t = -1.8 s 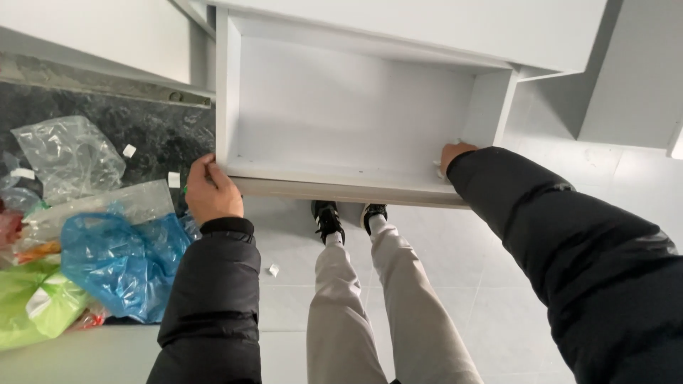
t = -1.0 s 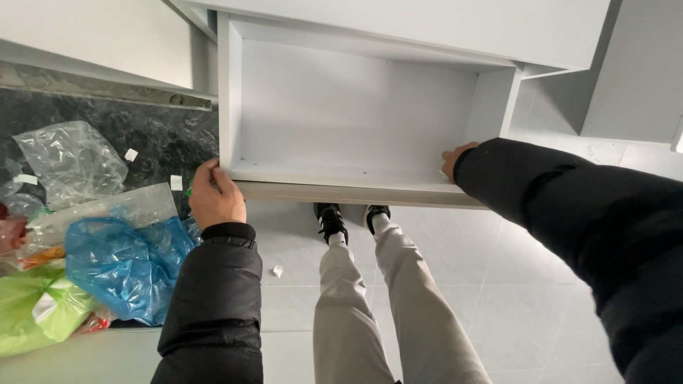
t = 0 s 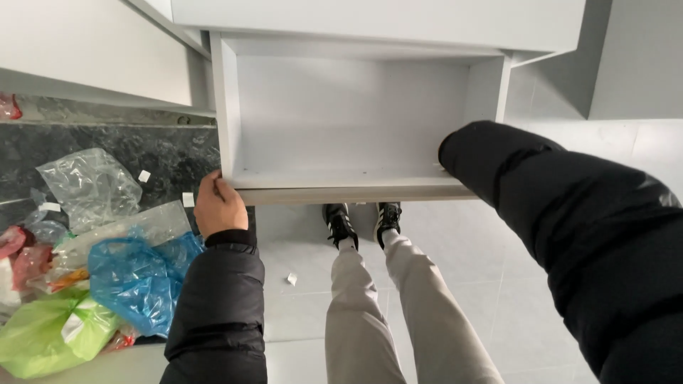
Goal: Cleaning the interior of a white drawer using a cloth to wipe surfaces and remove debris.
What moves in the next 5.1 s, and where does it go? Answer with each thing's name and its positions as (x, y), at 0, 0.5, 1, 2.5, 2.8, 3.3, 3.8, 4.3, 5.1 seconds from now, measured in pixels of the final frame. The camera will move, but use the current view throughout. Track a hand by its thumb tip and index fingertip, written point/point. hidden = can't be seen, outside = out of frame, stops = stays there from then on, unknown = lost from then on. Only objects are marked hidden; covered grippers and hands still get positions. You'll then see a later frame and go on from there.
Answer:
pale green cleaning cloth: (569, 156) (576, 147) (495, 223) (435, 137) (453, 106) (495, 115) stops
white drawer with wood-tone front: (357, 121) (362, 118) (350, 138) (350, 138) (350, 138) (350, 138) (346, 126) (345, 130) (344, 133)
left hand: (217, 183)/(221, 173) (224, 184)/(218, 174) (393, 228)/(377, 200) (314, 155)/(331, 119) (311, 147)/(337, 133) (409, 171)/(416, 163) (425, 173)/(428, 167) (427, 180)/(428, 178) (421, 167)/(419, 168)
right hand: (438, 177)/(441, 172) (565, 114)/(561, 98) (500, 218)/(490, 222) (461, 244)/(451, 234) (454, 246)/(445, 236) (460, 271)/(454, 263) (481, 202)/(486, 200) (481, 201)/(477, 197) (471, 202)/(474, 199)

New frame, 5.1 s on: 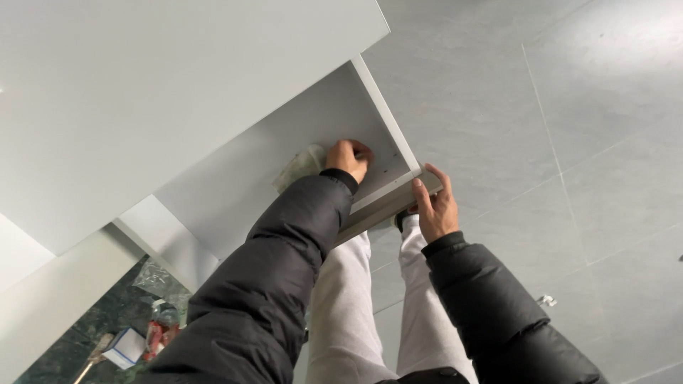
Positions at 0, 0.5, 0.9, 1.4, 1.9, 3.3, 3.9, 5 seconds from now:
pale green cleaning cloth: (302, 167) (302, 167) (302, 167) (302, 167) (302, 167) (302, 167) (333, 169) (405, 241)
left hand: (368, 153)/(370, 152) (383, 155)/(387, 153) (386, 154)/(386, 153) (383, 156)/(380, 154) (374, 152)/(372, 150) (387, 152)/(382, 147) (354, 152)/(351, 149) (384, 234)/(388, 216)
right hand: (416, 181)/(426, 167) (412, 180)/(424, 166) (414, 182)/(426, 168) (412, 181)/(423, 167) (411, 181)/(422, 168) (408, 182)/(421, 168) (407, 188)/(422, 169) (402, 259)/(432, 193)

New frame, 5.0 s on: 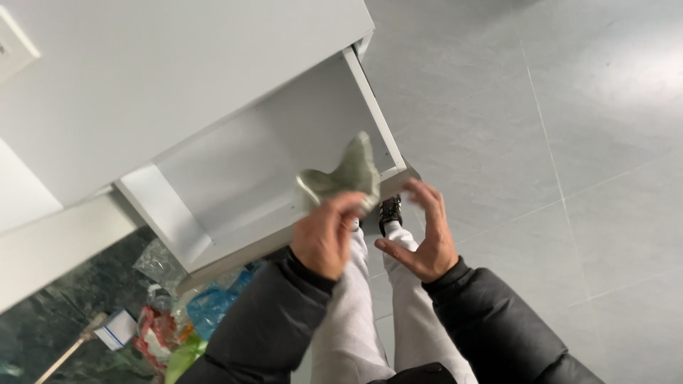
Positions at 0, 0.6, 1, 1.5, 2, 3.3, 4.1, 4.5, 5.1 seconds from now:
pale green cleaning cloth: (345, 179) (369, 271) (357, 269) (319, 273) (314, 306) (276, 224) (392, 161) (221, 249) (291, 217)
white drawer with wood-tone front: (272, 165) (272, 165) (272, 165) (272, 165) (272, 165) (276, 138) (270, 142) (262, 149) (258, 158)
left hand: (358, 211)/(364, 196) (317, 235)/(306, 228) (280, 245)/(281, 249) (274, 260)/(266, 249) (318, 295)/(313, 257) (227, 251)/(213, 256) (221, 256)/(212, 259) (212, 268)/(203, 268) (202, 273)/(196, 274)
right hand: (375, 241)/(409, 181) (417, 286)/(407, 275) (425, 228)/(401, 235) (357, 227)/(337, 242) (342, 271)/(324, 274) (311, 223)/(293, 206) (433, 154)/(403, 149) (253, 247)/(228, 241) (324, 211)/(297, 205)

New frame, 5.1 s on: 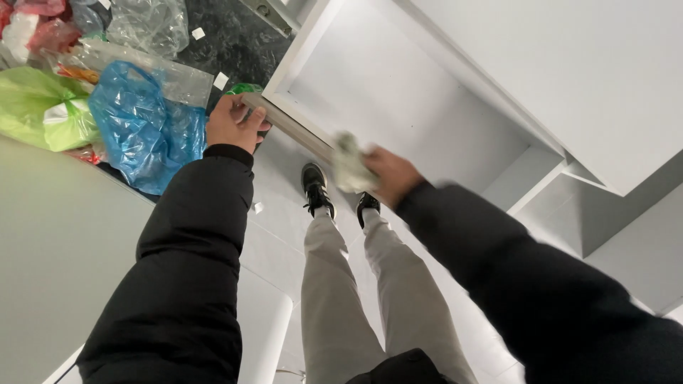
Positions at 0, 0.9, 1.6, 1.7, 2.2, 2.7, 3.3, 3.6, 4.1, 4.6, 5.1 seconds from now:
pale green cleaning cloth: (351, 165) (373, 185) (441, 233) (404, 206) (472, 259) (547, 217) (479, 188) (368, 188) (413, 227) (412, 218) (304, 130)
white drawer with wood-tone front: (406, 112) (414, 124) (409, 125) (409, 125) (404, 126) (402, 127) (407, 122) (407, 122) (407, 122) (400, 127) (412, 126)
left hand: (259, 111)/(247, 100) (371, 187)/(319, 141) (375, 192)/(325, 154) (373, 193)/(328, 157) (370, 196)/(330, 166) (370, 192)/(329, 164) (372, 198)/(360, 190) (310, 163)/(306, 152) (305, 139)/(281, 131) (275, 110)/(258, 109) (272, 114)/(258, 117)
right hand: (366, 190)/(357, 161) (395, 202)/(383, 193) (458, 255)/(449, 242) (421, 228)/(414, 213) (498, 282)/(485, 269) (539, 237)/(547, 236) (487, 209)/(487, 192) (370, 210)/(363, 177) (427, 246)/(411, 219) (427, 233)/(424, 214) (310, 145)/(312, 138)

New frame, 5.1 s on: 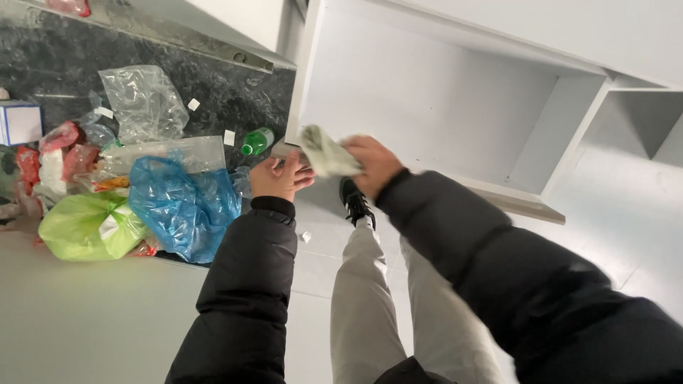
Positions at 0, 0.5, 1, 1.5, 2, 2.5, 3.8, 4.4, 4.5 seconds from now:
pale green cleaning cloth: (328, 153) (450, 187) (401, 173) outside (354, 15) outside outside (375, 152) (409, 170)
white drawer with wood-tone front: (432, 107) (432, 99) (434, 100) (431, 99) (411, 103) (432, 95) (432, 96) (434, 106) (434, 106)
left hand: (294, 151)/(281, 158) (286, 156)/(277, 167) (283, 156)/(268, 166) (294, 149)/(277, 156) (298, 146)/(284, 151) (304, 146)/(304, 157) (303, 148)/(310, 158) (297, 151)/(291, 153) (296, 152)/(294, 156)
right hand: (339, 165)/(338, 157) (460, 201)/(459, 190) (406, 192)/(406, 178) (584, 0)/(576, 6) (361, 43)/(348, 11) (292, 1)/(328, 6) outside (382, 154)/(384, 142) (418, 169)/(406, 159)

